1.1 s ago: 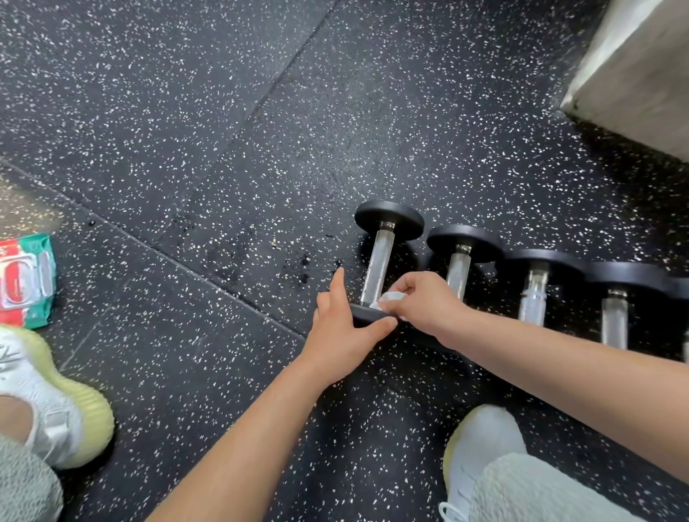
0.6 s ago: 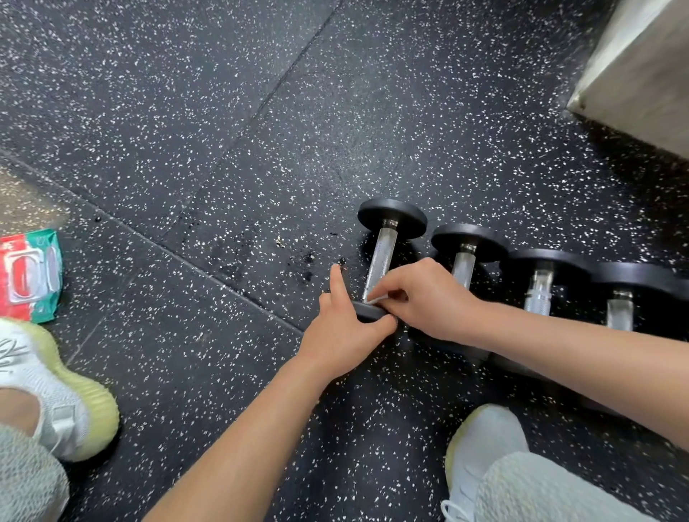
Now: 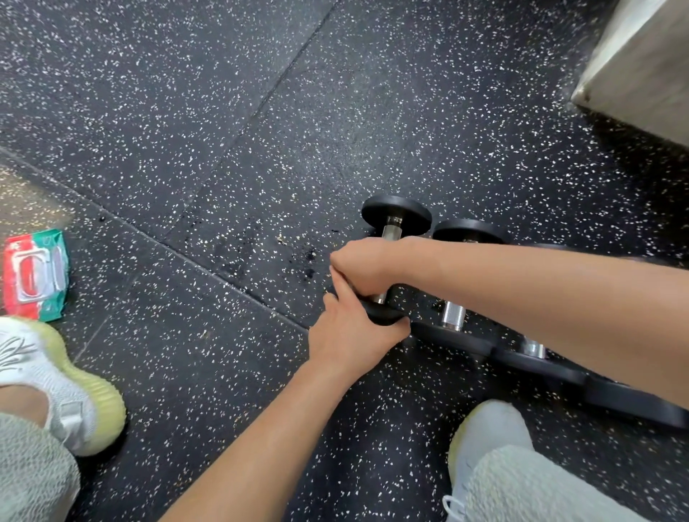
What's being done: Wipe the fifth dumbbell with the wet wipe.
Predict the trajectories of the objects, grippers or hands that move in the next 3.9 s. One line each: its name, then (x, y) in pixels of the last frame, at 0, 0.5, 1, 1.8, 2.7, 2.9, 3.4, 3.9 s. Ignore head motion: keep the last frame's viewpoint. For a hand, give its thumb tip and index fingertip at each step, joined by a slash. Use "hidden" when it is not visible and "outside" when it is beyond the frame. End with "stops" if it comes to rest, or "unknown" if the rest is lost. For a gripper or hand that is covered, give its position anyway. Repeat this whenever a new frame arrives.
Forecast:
white wet wipe: (373, 291) (366, 287) (387, 291) (398, 226) (391, 225) (382, 223) (385, 222) (376, 226)
left hand: (411, 320)/(335, 261) (401, 318)/(333, 262) (396, 316)/(333, 262) (390, 271)/(377, 265) (385, 274)/(378, 265) stops
right hand: (356, 284)/(357, 280) (371, 291)/(364, 282) (392, 293)/(385, 292) (399, 224)/(405, 227) (379, 229)/(393, 234) (371, 224)/(393, 234) (377, 229)/(398, 235) (376, 230)/(378, 231)

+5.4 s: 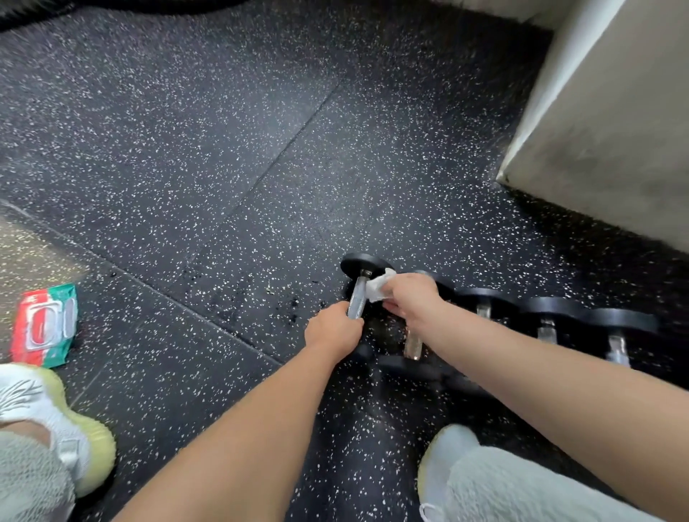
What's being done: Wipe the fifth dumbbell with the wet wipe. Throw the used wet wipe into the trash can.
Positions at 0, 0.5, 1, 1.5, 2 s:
white wet wipe: (379, 285) (484, 261) hidden hidden hidden
small black dumbbell with chrome handle: (357, 302) (369, 324) outside hidden hidden
left hand: (359, 319)/(355, 312) (409, 329)/(407, 317) unknown
right hand: (383, 293)/(384, 284) (506, 251)/(481, 232) unknown

